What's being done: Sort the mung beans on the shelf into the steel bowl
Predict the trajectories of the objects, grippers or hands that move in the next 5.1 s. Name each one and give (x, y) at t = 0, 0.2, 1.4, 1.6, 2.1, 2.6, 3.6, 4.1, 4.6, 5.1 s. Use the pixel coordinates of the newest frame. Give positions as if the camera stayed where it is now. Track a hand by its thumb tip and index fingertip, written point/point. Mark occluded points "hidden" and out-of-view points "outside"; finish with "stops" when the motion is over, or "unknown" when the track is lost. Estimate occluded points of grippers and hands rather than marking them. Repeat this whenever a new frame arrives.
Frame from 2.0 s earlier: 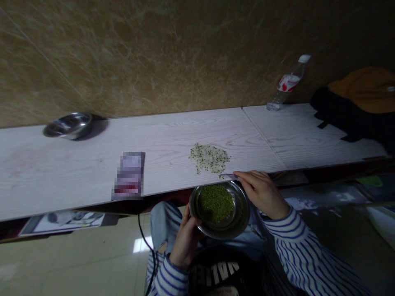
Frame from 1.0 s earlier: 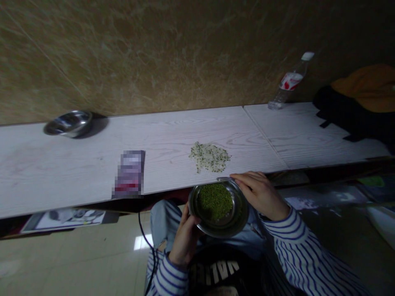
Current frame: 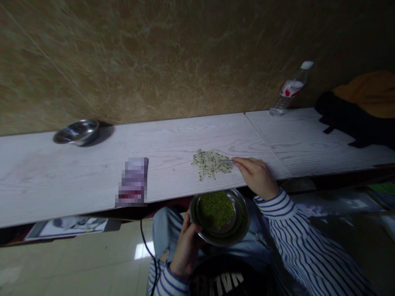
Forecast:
steel bowl holding mung beans: (220, 216) (221, 217) (223, 218) (223, 218) (223, 218) (222, 218) (221, 218) (221, 218) (219, 218) (208, 218)
small metal knife: (229, 161) (230, 163) (243, 176) (243, 179) (236, 181) (232, 181) (230, 182) (228, 181) (223, 190) (230, 185)
left hand: (201, 225)/(196, 205) (201, 226)/(197, 205) (204, 228)/(201, 207) (204, 227)/(200, 207) (204, 228)/(200, 207) (203, 228)/(199, 207) (202, 228)/(198, 206) (202, 229)/(199, 206) (199, 228)/(193, 205) (193, 228)/(186, 208)
right hand: (239, 165)/(231, 160) (240, 166)/(232, 162) (255, 181)/(246, 176) (254, 183)/(246, 178) (247, 186)/(239, 180) (243, 185)/(236, 180) (241, 184)/(232, 180) (238, 184)/(230, 179) (234, 194)/(224, 189) (242, 188)/(233, 183)

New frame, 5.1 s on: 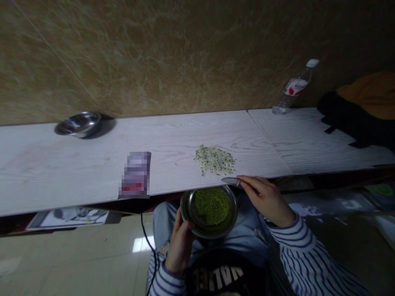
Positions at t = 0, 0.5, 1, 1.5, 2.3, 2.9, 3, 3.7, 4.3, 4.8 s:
steel bowl holding mung beans: (209, 211) (209, 213) (211, 213) (215, 211) (215, 211) (216, 213) stops
small metal knife: (232, 180) (209, 175) (209, 167) (219, 161) (220, 155) (216, 166) (219, 166) (236, 176) (229, 177) (224, 173)
right hand: (244, 183)/(235, 178) (217, 180)/(210, 170) (216, 171)/(210, 164) (225, 163)/(221, 157) (227, 159)/(222, 154) (224, 170)/(217, 165) (227, 170)/(221, 165) (247, 180)/(240, 176) (238, 181)/(232, 177) (233, 178)/(227, 174)

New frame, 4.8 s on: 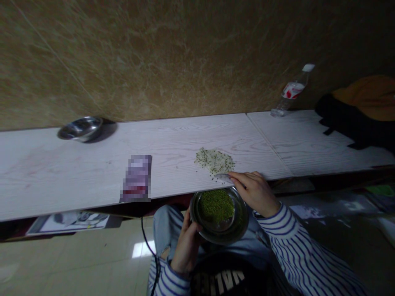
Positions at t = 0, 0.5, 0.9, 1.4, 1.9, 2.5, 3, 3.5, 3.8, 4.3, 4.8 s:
steel bowl holding mung beans: (219, 215) (216, 214) (216, 214) (215, 215) (215, 215) (212, 214) (215, 213) (210, 213) (202, 213) (196, 212) (203, 216)
small metal knife: (224, 176) (221, 176) (221, 177) (221, 175) (221, 173) (218, 174) (217, 177) (211, 175) (201, 168) (193, 184) (213, 184)
left hand: (201, 223)/(195, 203) (199, 223)/(193, 201) (199, 222)/(193, 201) (198, 223)/(191, 202) (198, 223)/(191, 202) (195, 222)/(188, 201) (198, 221)/(192, 200) (193, 220)/(188, 199) (185, 222)/(180, 201) (178, 221)/(176, 202) (186, 227)/(181, 209)
right hand: (233, 180)/(227, 176) (230, 180)/(223, 174) (230, 180)/(224, 176) (229, 178)/(223, 173) (229, 176)/(223, 172) (226, 175)/(220, 172) (225, 180)/(219, 176) (219, 179)/(213, 173) (207, 171)/(203, 166) (203, 185)/(195, 183) (222, 187)/(216, 182)

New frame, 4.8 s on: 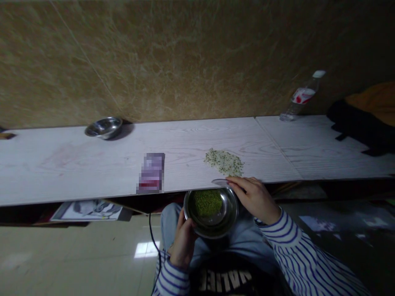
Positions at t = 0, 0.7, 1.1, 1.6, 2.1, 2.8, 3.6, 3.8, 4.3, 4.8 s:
steel bowl holding mung beans: (211, 212) (224, 212) (226, 212) (231, 212) (234, 212) (235, 209) stops
small metal knife: (222, 182) (253, 174) (255, 171) (259, 171) (253, 165) (242, 173) (232, 161) (232, 159) (228, 165) (233, 170)
left hand: (196, 221)/(191, 204) (207, 217)/(200, 199) (209, 216)/(203, 198) (215, 214)/(208, 197) (219, 216)/(210, 199) (219, 212)/(211, 195) stops
right hand: (231, 185)/(225, 179) (262, 178)/(257, 171) (266, 174)/(260, 169) (270, 172)/(261, 168) (260, 167)/(255, 163) (249, 171)/(242, 169) (238, 159)/(233, 157) (240, 159)/(235, 157) (234, 165)/(229, 163) (240, 168)/(235, 166)

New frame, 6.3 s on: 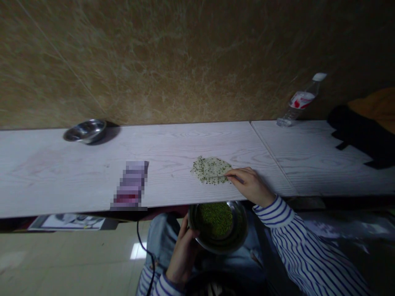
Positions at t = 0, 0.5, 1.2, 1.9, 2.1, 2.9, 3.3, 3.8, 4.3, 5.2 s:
small metal knife: (218, 177) (223, 182) (241, 186) (242, 189) (241, 191) (238, 189) (235, 192) (223, 196) (225, 194) (228, 174)
left hand: (198, 228)/(194, 209) (199, 232)/(194, 209) (201, 232)/(197, 211) (201, 232)/(197, 212) (202, 232)/(198, 211) (202, 231)/(196, 209) (202, 233)/(199, 211) (206, 233)/(202, 210) (203, 233)/(199, 210) (200, 231)/(197, 209)
right hand: (230, 176)/(224, 175) (233, 183)/(227, 182) (252, 190)/(245, 187) (253, 194)/(247, 189) (251, 195)/(246, 191) (249, 193)/(243, 189) (245, 195)/(239, 192) (235, 203)/(226, 199) (236, 199)/(228, 193) (237, 179)/(231, 174)

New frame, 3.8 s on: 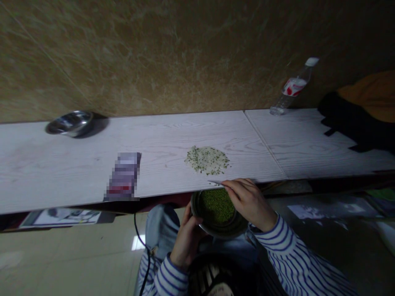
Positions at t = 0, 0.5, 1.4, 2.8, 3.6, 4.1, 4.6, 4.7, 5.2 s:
steel bowl holding mung beans: (219, 213) (217, 213) (215, 211) (217, 213) (214, 212) stops
small metal knife: (217, 183) (219, 180) (221, 162) (219, 176) (214, 171) (210, 175) (212, 178) (212, 179) (222, 177)
left hand: (201, 218)/(197, 197) (198, 218)/(194, 198) (195, 216)/(192, 197) (197, 219)/(193, 199) (195, 218)/(190, 198) stops
right hand: (228, 188)/(220, 185) (229, 184)/(222, 180) (230, 166)/(225, 161) (230, 178)/(224, 175) (224, 172)/(218, 169) (221, 176)/(212, 174) (223, 179)/(215, 176) (223, 179)/(215, 177) (232, 181)/(226, 176)

